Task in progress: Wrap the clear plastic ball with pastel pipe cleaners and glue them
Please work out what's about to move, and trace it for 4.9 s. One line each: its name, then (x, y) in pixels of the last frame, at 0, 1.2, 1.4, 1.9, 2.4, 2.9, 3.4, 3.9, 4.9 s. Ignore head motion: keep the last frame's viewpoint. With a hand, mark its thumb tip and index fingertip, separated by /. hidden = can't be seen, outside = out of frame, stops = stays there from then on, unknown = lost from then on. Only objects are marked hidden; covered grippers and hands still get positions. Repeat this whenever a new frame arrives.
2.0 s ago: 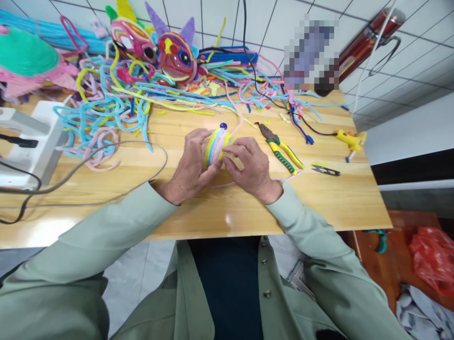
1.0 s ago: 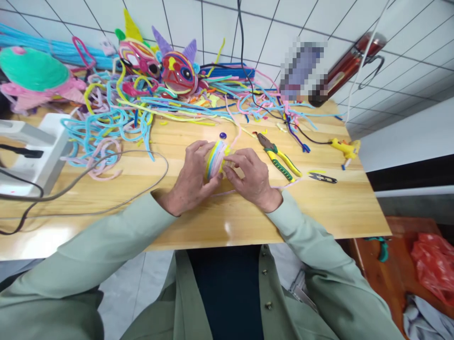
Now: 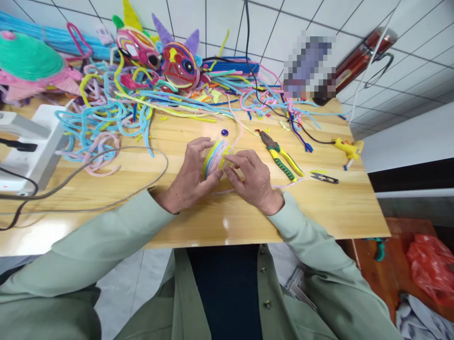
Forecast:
clear plastic ball wrapped in pastel pipe cleaners: (216, 159) (216, 148) (217, 148) (217, 150) stops
left hand: (222, 173)/(215, 144) (222, 173)/(213, 127) (226, 179)/(216, 129) (223, 173)/(218, 130) (224, 172)/(220, 134) (223, 167)/(222, 135) (224, 174)/(224, 142) (221, 170)/(224, 146) (223, 165)/(227, 145)
right hand: (228, 167)/(221, 158) (223, 138)/(220, 135) (224, 138)/(222, 135) (219, 145)/(222, 137) (222, 148)/(223, 138) stops

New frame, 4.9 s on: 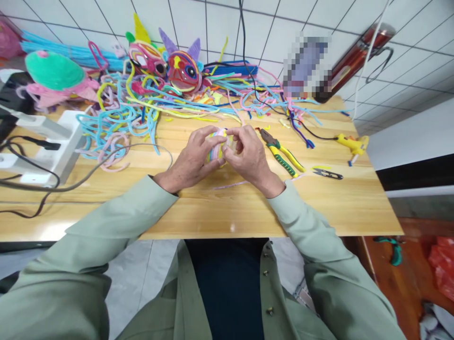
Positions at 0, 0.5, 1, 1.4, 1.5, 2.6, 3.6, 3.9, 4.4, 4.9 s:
left hand: (223, 160)/(227, 141) (222, 164)/(226, 140) (222, 162)/(226, 138) (222, 162)/(226, 139) (222, 162)/(226, 140) (220, 165)/(226, 144) (220, 163)/(218, 138) stops
right hand: (223, 145)/(225, 136) (220, 149)/(224, 135) (216, 158)/(220, 132) (217, 157)/(219, 134) (218, 155)/(220, 134) (219, 152)/(222, 137) (220, 177)/(213, 157) (220, 178)/(214, 156) (216, 180)/(213, 158) (215, 180)/(215, 158)

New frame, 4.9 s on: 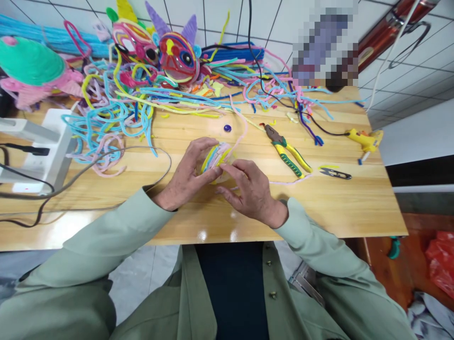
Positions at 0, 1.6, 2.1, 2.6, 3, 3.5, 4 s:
clear plastic ball wrapped in pastel pipe cleaners: (216, 160) (215, 157) (203, 141) (196, 135) (200, 139) (206, 145) (205, 147)
yellow hot glue gun: (365, 140) hidden hidden (450, 56) (377, 83) (276, 136) (254, 157)
left hand: (221, 169)/(219, 144) (217, 166)/(213, 133) (185, 125)/(208, 126) (181, 122)/(206, 129) (185, 124)/(210, 131) (213, 159)/(198, 125) (214, 159)/(201, 128)

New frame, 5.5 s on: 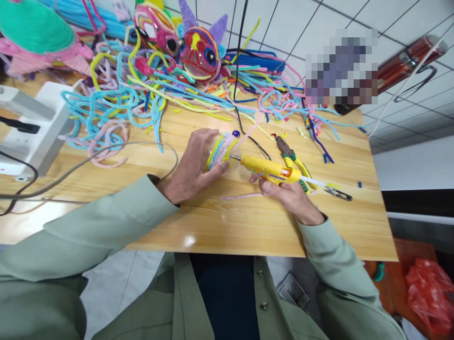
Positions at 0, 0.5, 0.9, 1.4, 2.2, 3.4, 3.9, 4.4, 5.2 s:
right hand: (259, 184)/(253, 183) (259, 184)/(253, 183) (257, 184)/(252, 184) (264, 179)/(251, 180) (261, 178)/(248, 182) stops

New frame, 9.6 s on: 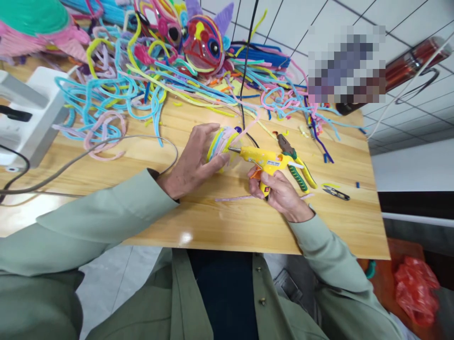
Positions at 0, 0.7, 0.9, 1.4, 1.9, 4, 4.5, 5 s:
yellow hot glue gun: (265, 158) (266, 158) (265, 159) (264, 159) (266, 160) (363, 162) (358, 166) (358, 166)
small black thread snips: (337, 193) (337, 193) (337, 193) (337, 193) (337, 193) (337, 193) (336, 190) (353, 189)
left hand: (227, 158)/(221, 128) (226, 157)/(220, 127) (227, 158)/(221, 127) (227, 158)/(221, 127) (226, 157)/(221, 127) (217, 154)/(210, 124) (224, 158)/(214, 125) (228, 158)/(224, 130)
right hand: (261, 173)/(250, 178) (263, 173)/(251, 177) (261, 174)/(251, 178) (261, 174)/(251, 179) (262, 175)/(252, 180) (370, 156)/(371, 160) (333, 193)/(330, 185) (342, 191)/(342, 187)

